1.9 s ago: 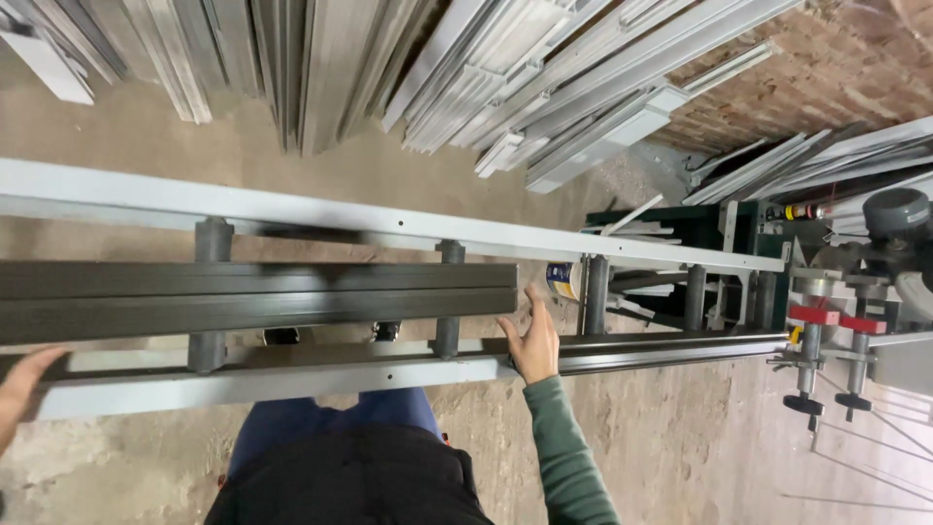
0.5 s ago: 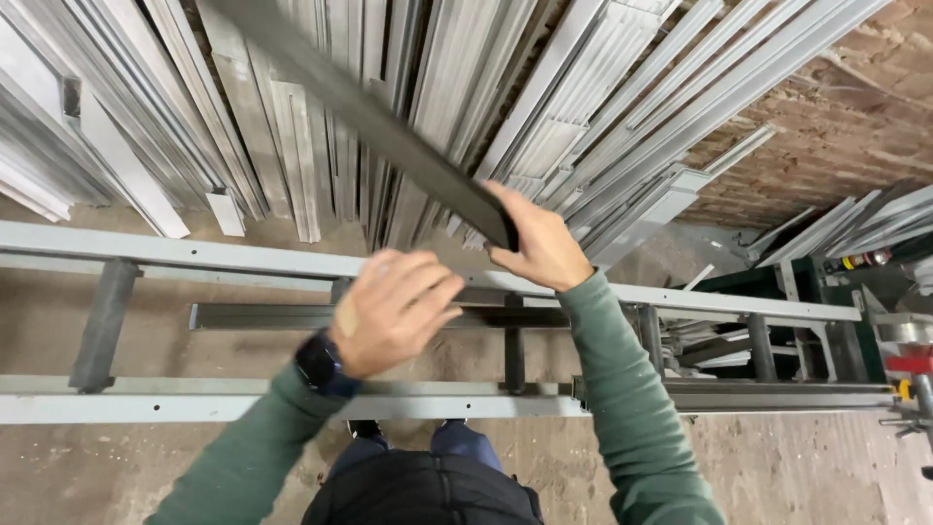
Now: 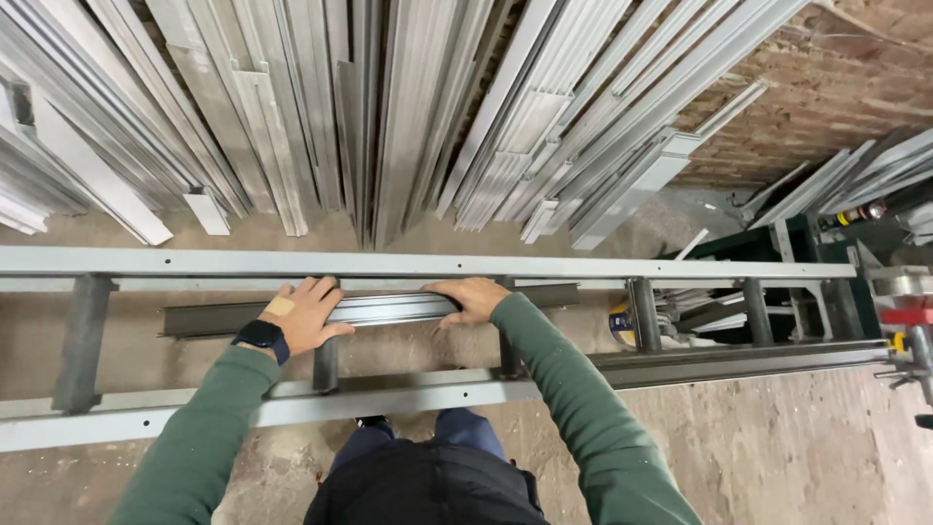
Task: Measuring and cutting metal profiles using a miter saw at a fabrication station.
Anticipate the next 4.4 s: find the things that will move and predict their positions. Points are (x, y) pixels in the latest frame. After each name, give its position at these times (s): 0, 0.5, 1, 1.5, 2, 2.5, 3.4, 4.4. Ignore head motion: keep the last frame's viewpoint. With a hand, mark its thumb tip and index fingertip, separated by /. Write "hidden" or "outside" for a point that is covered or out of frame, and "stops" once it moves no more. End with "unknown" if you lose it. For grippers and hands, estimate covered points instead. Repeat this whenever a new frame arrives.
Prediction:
dark metal profile: (382, 306) (297, 375) (359, 385) (450, 372) hidden hidden hidden hidden
dark metal profile: (364, 315) (301, 382) (365, 394) (478, 384) hidden hidden hidden hidden
dark metal profile: (736, 362) (736, 362) (736, 362) (746, 367) (706, 359) (737, 362) (746, 308) (796, 299)
left hand: (349, 337)/(340, 298) (251, 397)/(249, 358) (264, 398)/(260, 357) (474, 397)/(480, 370) (640, 377)/(658, 369) (608, 357)/(610, 353) (695, 318)/(704, 291) (903, 316)/(908, 297)
right hand: (445, 330)/(423, 286) (390, 387)/(378, 346) (403, 414)/(398, 362) (601, 386)/(613, 371) (747, 366)/(742, 369) (853, 377)/(847, 383) (854, 310)/(856, 314) outside

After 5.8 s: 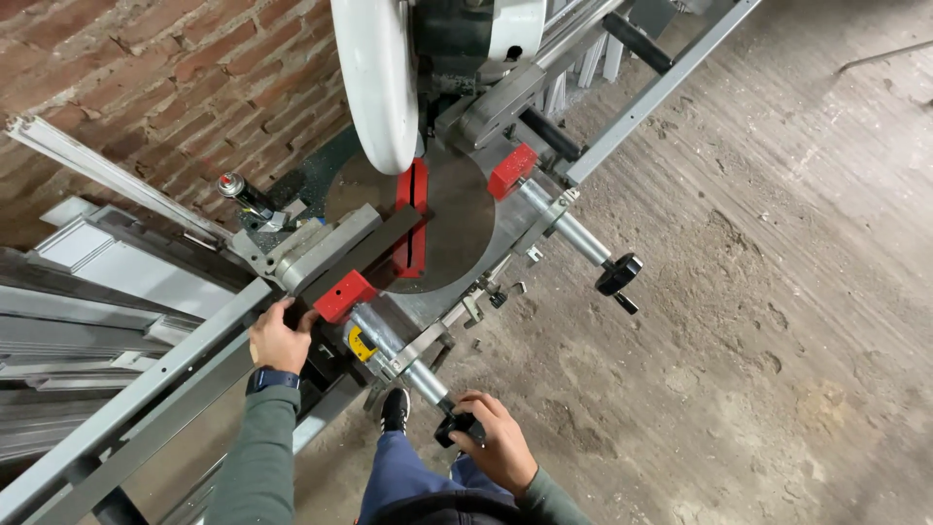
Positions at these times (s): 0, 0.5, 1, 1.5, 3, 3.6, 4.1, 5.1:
dark metal profile: (211, 386) (205, 394) (196, 397) (197, 399) (205, 405) (191, 410) (193, 403) (217, 370)
miter saw head with white guard and lever: (394, 66) (394, 66) (394, 66) (394, 66) (302, 158) (315, 160) (334, 161) (387, 169)
right hand: (453, 438)/(457, 412) (438, 459)/(442, 417) (452, 461)/(468, 390) (477, 403)/(477, 382) (408, 459)/(423, 495) (405, 459)/(418, 496) (408, 462)/(422, 497) (422, 465)/(432, 487)

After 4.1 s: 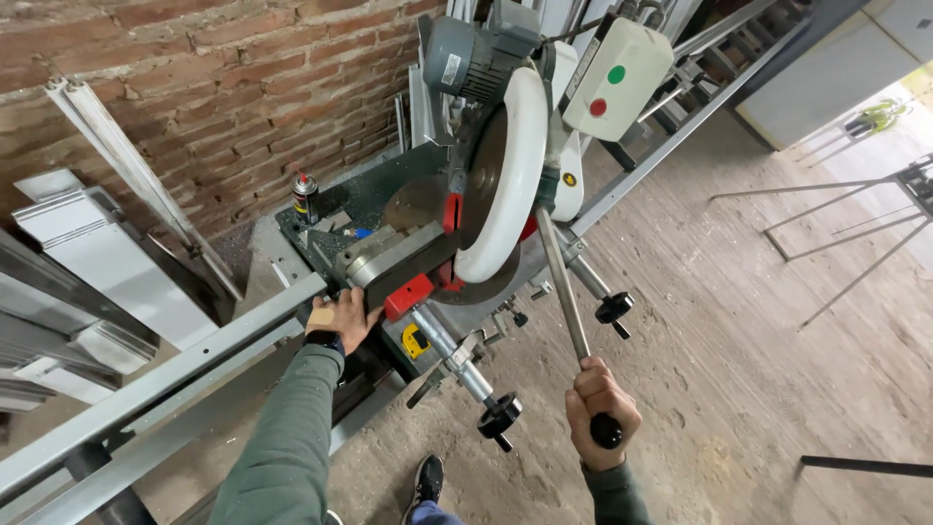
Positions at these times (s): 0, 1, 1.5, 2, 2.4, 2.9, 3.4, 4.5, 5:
dark metal profile: (248, 385) (275, 355) (275, 355) (273, 359) (267, 370) (248, 388) (15, 478) hidden hidden
dark metal profile: hidden hidden hidden hidden hidden (302, 447) (302, 447) (273, 357) (269, 374)
miter saw head with white guard and lever: (510, 172) (511, 189) (525, 168) (535, 99) stops
left hand: (378, 310)/(354, 301) (384, 309)/(360, 296) (385, 308)/(359, 295) (382, 310)/(357, 301) (379, 308)/(355, 298) (227, 431)/(197, 383) outside (299, 354)/(280, 342) (300, 367)/(279, 358)
right hand: (575, 387)/(589, 411) (535, 419)/(550, 433) (592, 376)/(600, 389) outside (516, 374)/(519, 365) (417, 411)/(414, 379) (98, 470)/(65, 431) (514, 455)/(514, 446) (537, 422)/(536, 415)

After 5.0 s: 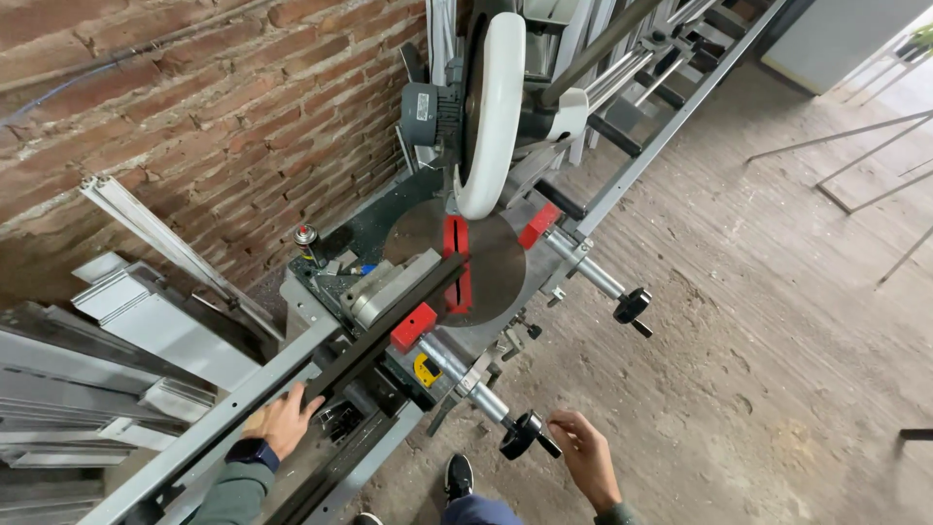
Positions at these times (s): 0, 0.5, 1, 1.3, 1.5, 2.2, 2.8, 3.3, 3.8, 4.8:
dark metal profile: (292, 411) (300, 404) (321, 383) (325, 384) (326, 381) (321, 386) (310, 400) (296, 404) (289, 422) (281, 438)
miter saw head with white guard and lever: (493, 111) (493, 111) (493, 111) (493, 111) (493, 111) (493, 111) (493, 111) (493, 111) (490, 118) (457, 201)
left hand: (320, 400)/(302, 394) (376, 345)/(361, 339) (374, 344)/(364, 333) (372, 348)/(364, 330) (372, 345)/(363, 328) (375, 346)/(365, 330) (374, 346)/(363, 335) (383, 336)/(363, 334) stops
right hand: (553, 430)/(552, 422) (548, 424)/(547, 411) (549, 408)/(547, 395) (554, 407)/(551, 396) (549, 405)/(547, 393) (541, 408)/(537, 397) (547, 414)/(555, 385) (528, 419)/(522, 408) outside (564, 398)/(582, 424)

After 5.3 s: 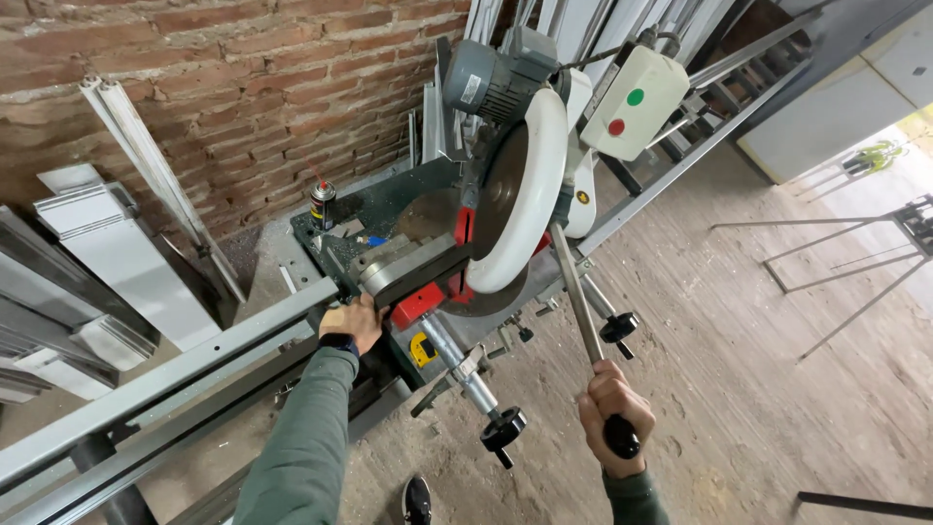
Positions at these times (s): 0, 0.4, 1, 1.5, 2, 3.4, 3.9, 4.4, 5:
dark metal profile: (262, 382) (270, 379) (282, 369) (285, 368) (287, 365) (74, 516) outside outside outside
yellow tape measure: (423, 349) (423, 349) (423, 349) (423, 349) (423, 349) hidden hidden hidden (90, 511)
miter saw head with white guard and lever: (525, 187) (526, 192) (523, 206) (516, 220) (557, 123) hidden hidden hidden hidden
left hand: (385, 309)/(364, 308) (386, 309)/(364, 309) (388, 307)/(366, 306) (388, 308)/(365, 306) (387, 305)/(365, 304) outside outside outside outside
right hand: (585, 393)/(602, 417) (575, 402)/(591, 423) (540, 428)/(557, 442) (525, 441)/(532, 453) (813, 21)/(826, 32) unknown

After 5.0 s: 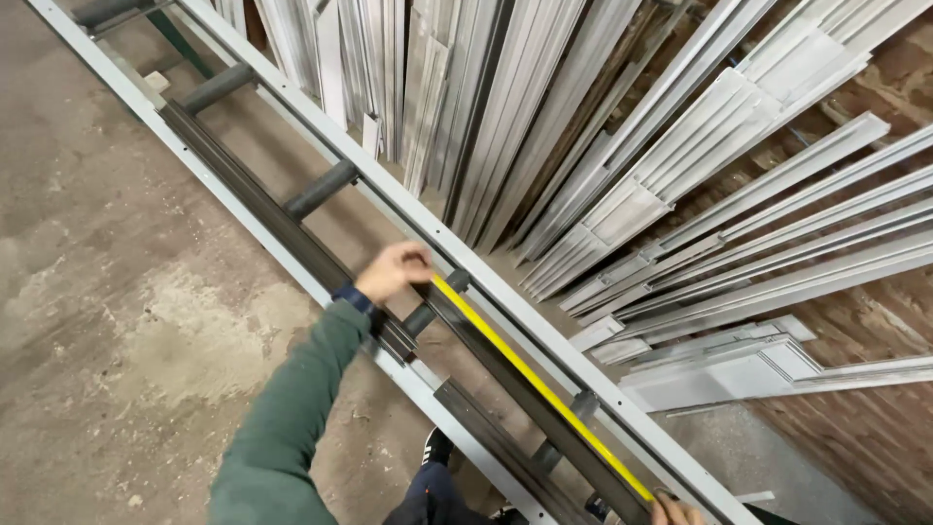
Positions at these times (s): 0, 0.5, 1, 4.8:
dark metal profile: (547, 416) (542, 404) (558, 418) outside
yellow tape measure: (666, 510) (669, 518) outside outside
left hand: (435, 288)/(437, 276) (410, 253)/(412, 247) (428, 258)/(428, 245) unknown

